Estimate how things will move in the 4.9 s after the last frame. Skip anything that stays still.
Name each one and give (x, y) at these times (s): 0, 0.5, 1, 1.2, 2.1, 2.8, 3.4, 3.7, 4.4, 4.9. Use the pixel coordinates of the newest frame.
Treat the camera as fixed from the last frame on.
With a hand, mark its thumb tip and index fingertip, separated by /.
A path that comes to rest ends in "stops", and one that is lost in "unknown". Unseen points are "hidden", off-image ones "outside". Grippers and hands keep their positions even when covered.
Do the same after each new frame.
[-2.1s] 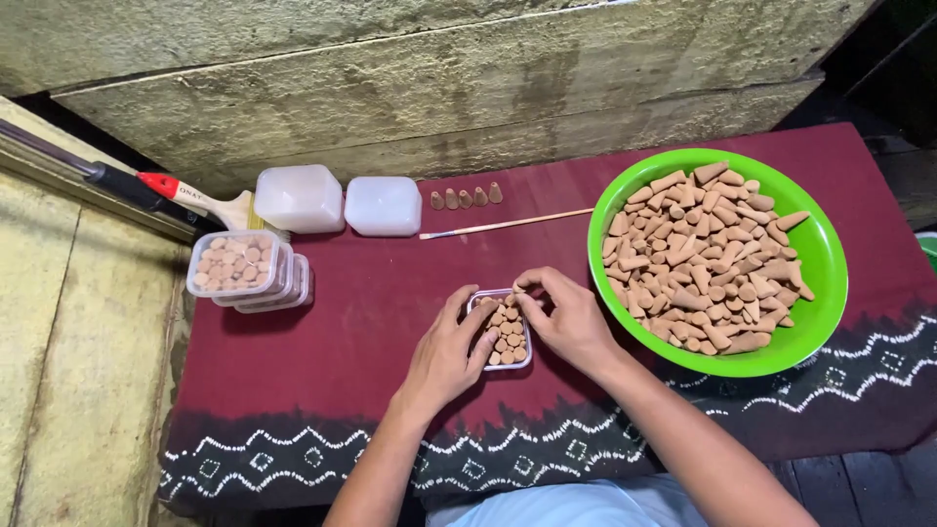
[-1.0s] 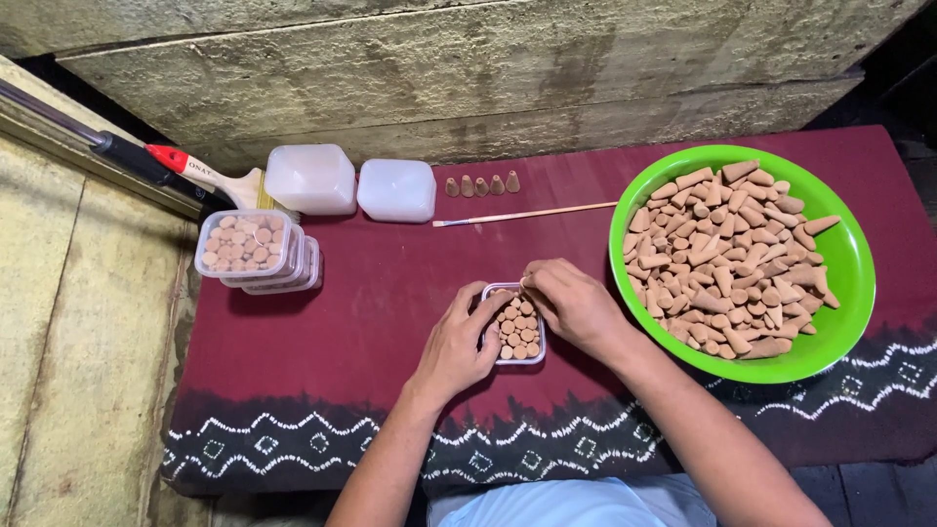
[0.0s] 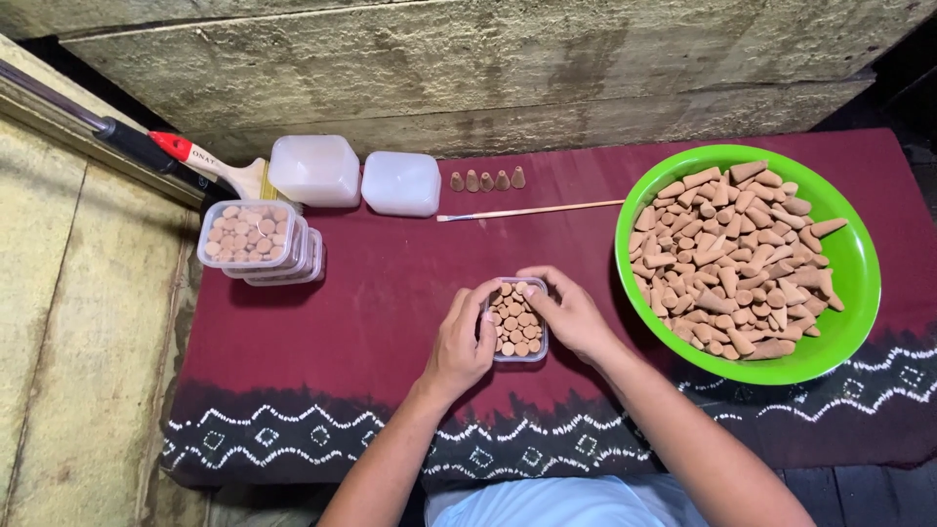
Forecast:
small clear plastic tub of incense cones: (517, 319) (539, 286) (541, 284) (539, 276) (535, 274) (526, 274) (529, 260) (528, 262) (521, 263) (510, 268)
left hand: (486, 317)/(500, 280) (538, 279)/(529, 234) (543, 270)/(531, 226) (533, 268)/(524, 223) (537, 276)/(525, 227) (516, 282)/(513, 233) (519, 290)/(509, 228) (517, 287)/(513, 231) (510, 262)/(507, 222) (487, 251)/(484, 236)
right hand: (526, 292)/(520, 275) (555, 249)/(540, 237) (561, 243)/(544, 227) (537, 268)/(541, 219) (558, 242)/(546, 224) (522, 266)/(532, 229) (542, 249)/(547, 218) (552, 245)/(543, 219) (518, 258)/(527, 221) (517, 255)/(517, 225)

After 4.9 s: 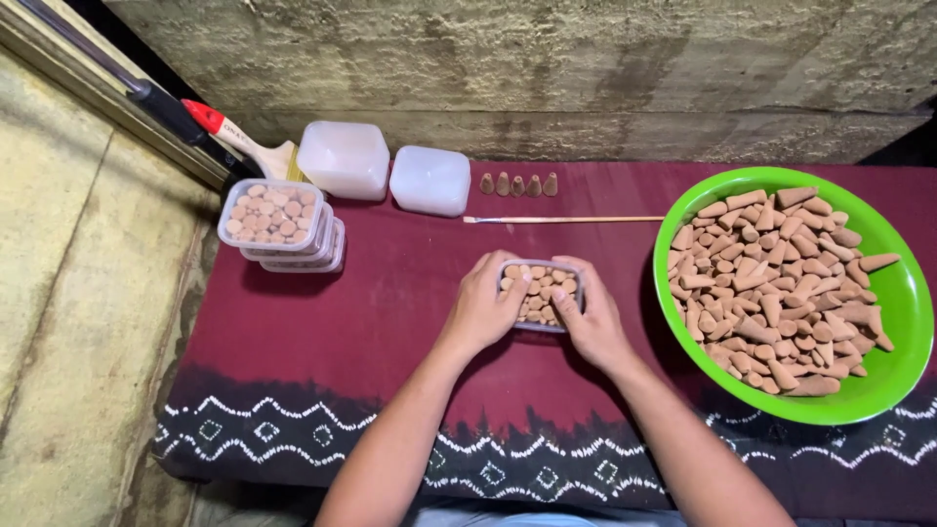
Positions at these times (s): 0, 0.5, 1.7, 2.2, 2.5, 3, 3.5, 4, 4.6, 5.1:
clear plastic lid: (429, 177) (429, 177) (537, 233) (455, 215) (430, 228) (490, 242) (554, 277) (545, 311) stops
long thin wooden paintbrush: (564, 220) (564, 220) (564, 220) (564, 220) (559, 234) (587, 242) stops
green basin of incense cones: (791, 294) (791, 294) (791, 294) (791, 294) (791, 294) (791, 294) (791, 294) (786, 305) (793, 258) (811, 256)
left hand: (525, 280)/(522, 264) (456, 230)/(456, 223) (514, 275)/(553, 192) (429, 232)/(455, 173) (387, 232)/(428, 180) (488, 280)/(492, 199) (560, 304)/(557, 224) (692, 254)/(686, 252) (684, 228)/(686, 214) (525, 290)/(539, 264)
right hand: (554, 286)/(555, 255) (556, 289)/(558, 258) (590, 284)/(591, 252) (567, 231)/(558, 210) (563, 236)/(567, 230) (602, 268)/(591, 231) (747, 396)/(723, 373) (936, 355)/outside outside (671, 326)/(648, 307)

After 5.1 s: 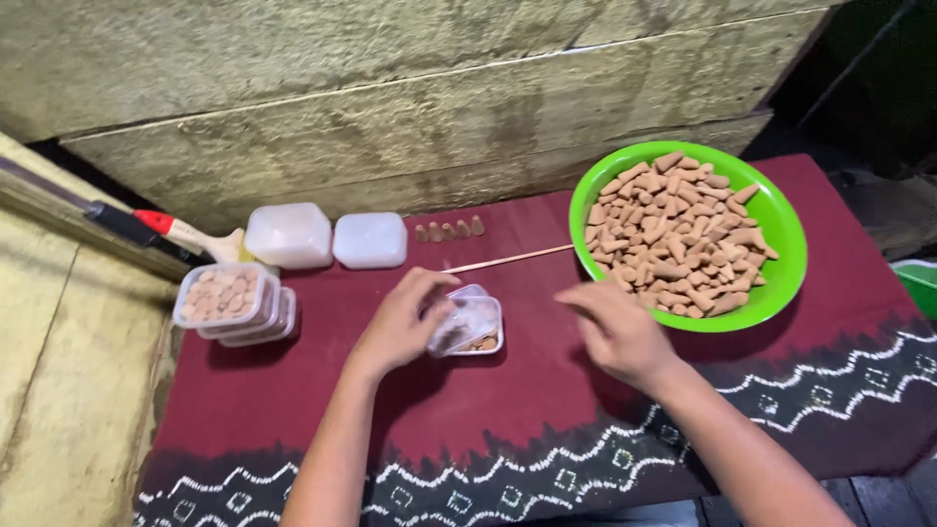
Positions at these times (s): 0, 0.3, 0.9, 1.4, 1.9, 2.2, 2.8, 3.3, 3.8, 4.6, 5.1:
clear plastic lid: (464, 319) (461, 319) (319, 288) (424, 276) (446, 284) (445, 284) (445, 286) (437, 285) (458, 289) (472, 298) (467, 298)
long thin wooden paintbrush: (507, 261) (492, 262) (487, 249) (598, 308) (552, 331) (549, 355) (583, 335) (579, 358) (575, 324) (567, 348) (570, 355)
left hand: (449, 304)/(457, 281) (473, 360)/(473, 307) (274, 303)/(311, 223) (391, 268)/(431, 230) (424, 276)/(463, 241) (424, 281)/(460, 241) (416, 281)/(460, 243) (406, 289)/(436, 233) (425, 292)/(459, 239) (444, 282)/(483, 248) (438, 280)/(481, 250)
right hand: (584, 315)/(558, 301) (496, 277)/(491, 260) (494, 264)/(472, 244) (575, 289)/(566, 278) (527, 313)/(528, 305) (521, 337)/(514, 329) (534, 325)/(526, 332) (519, 341)/(518, 341) (538, 322)/(524, 326) (539, 334)/(533, 324) (530, 345)/(518, 337)

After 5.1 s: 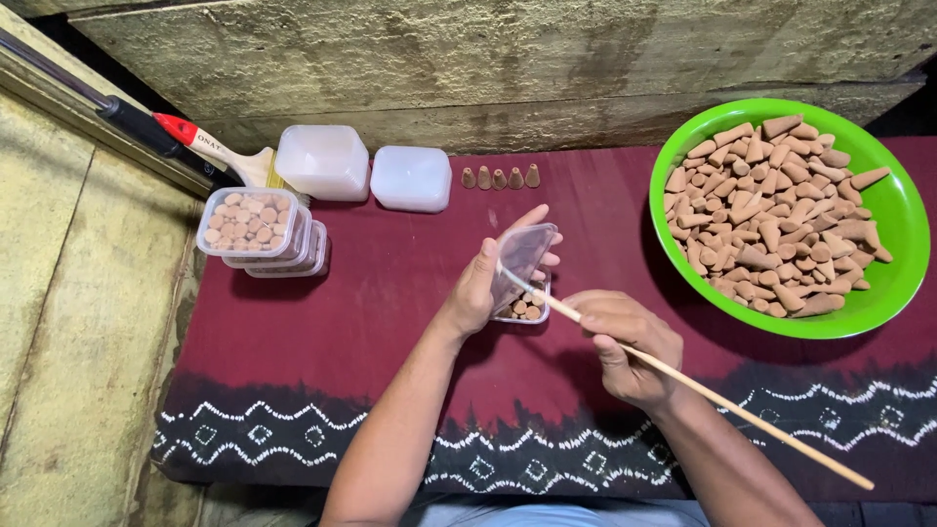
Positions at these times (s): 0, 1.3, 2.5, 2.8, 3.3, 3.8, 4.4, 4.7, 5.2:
clear plastic lid: (521, 266) (502, 255) (513, 267) (507, 263) (505, 255) (531, 275) (536, 286) (522, 274) (504, 263)
long thin wooden paintbrush: (656, 363) (648, 358) (659, 364) (663, 337) (662, 296) (679, 331) (697, 353) (639, 372) (668, 373)
left hand: (488, 240)/(540, 209) (464, 227)/(514, 196) (487, 243)/(530, 204) (467, 233)/(522, 199) (450, 234)/(516, 196) (483, 247)/(557, 219) (513, 250)/(576, 240) (498, 240)/(554, 222) (463, 231)/(523, 201)
right hand: (595, 335)/(579, 321) (598, 321)/(593, 304) (598, 315)/(592, 303) (590, 313)/(578, 320) (608, 288)/(586, 293) (635, 311)/(614, 298) (644, 323)/(625, 305) (597, 342)/(591, 317) (600, 351)/(578, 332)

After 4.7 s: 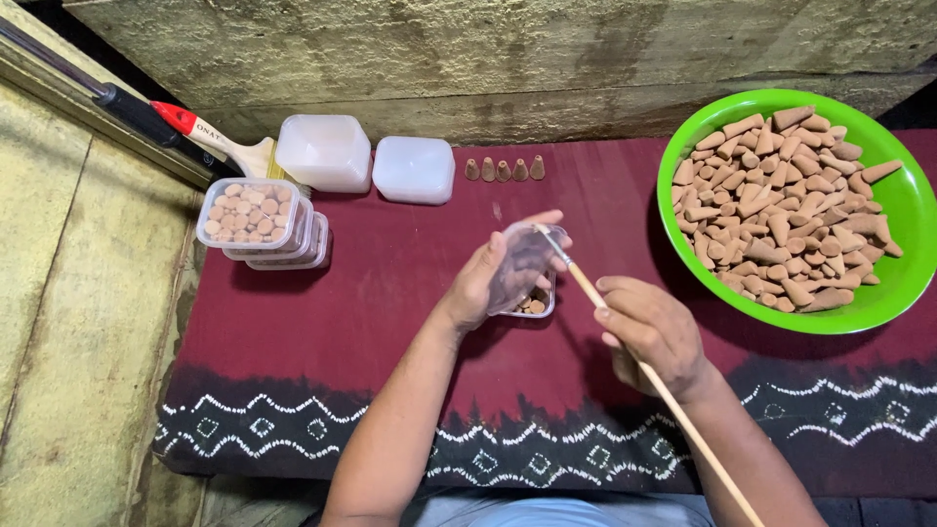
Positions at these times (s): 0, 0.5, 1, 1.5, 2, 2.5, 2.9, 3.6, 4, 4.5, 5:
clear plastic lid: (526, 266) (507, 255) (505, 257) (506, 258) (498, 253) (499, 254) (506, 259) (504, 260) (500, 259) (508, 266) (508, 265)
long thin wooden paintbrush: (644, 366) (674, 368) (679, 364) (663, 375) (662, 388) (649, 356) (652, 350) (652, 363) (649, 364) (637, 358) (639, 355)
left hand: (502, 231)/(559, 213) (466, 222)/(527, 192) (458, 220)/(528, 197) (459, 218)/(531, 198) (451, 215)/(521, 194) (451, 214)/(522, 193) (464, 218)/(533, 202) (463, 221)/(533, 205) (458, 221)/(527, 202) (473, 225)/(542, 212) (477, 225)/(545, 216)
right hand: (601, 335)/(595, 310) (605, 345)/(581, 326) (612, 334)/(590, 317) (599, 340)/(582, 316) (579, 359)/(558, 338) (607, 331)/(592, 308) (607, 317)/(596, 296) (602, 336)/(584, 315) (597, 340)/(582, 317) (604, 339)/(591, 305) (604, 335)/(592, 306)

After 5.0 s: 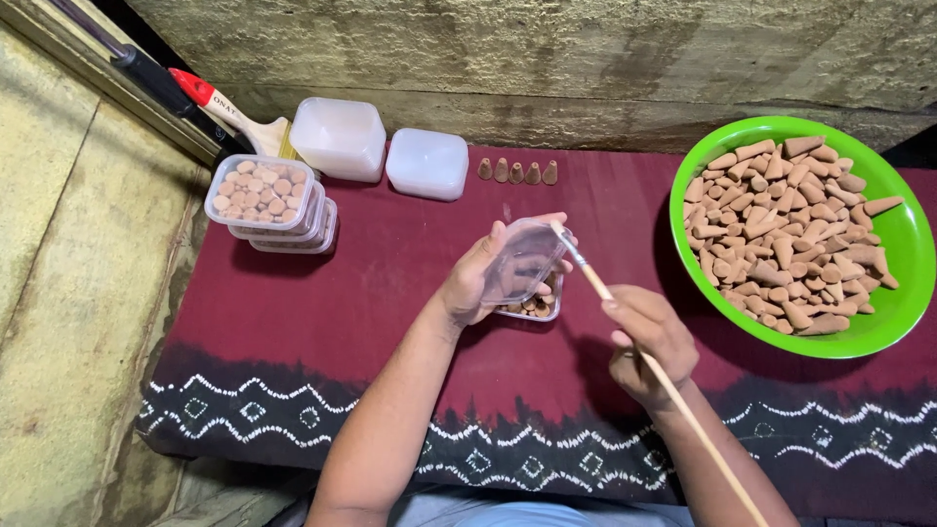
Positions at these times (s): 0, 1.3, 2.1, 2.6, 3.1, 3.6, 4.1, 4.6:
long thin wooden paintbrush: (649, 359) (637, 362) (641, 393) (644, 368) (639, 364) (638, 364) (635, 361) (643, 388)
right hand: (615, 336)/(605, 308) (604, 343)/(594, 310) (588, 372)/(566, 346) (611, 356)/(588, 325) (609, 352)/(593, 316) (610, 353)/(594, 318) (602, 344)/(586, 310) (582, 354)/(564, 329)

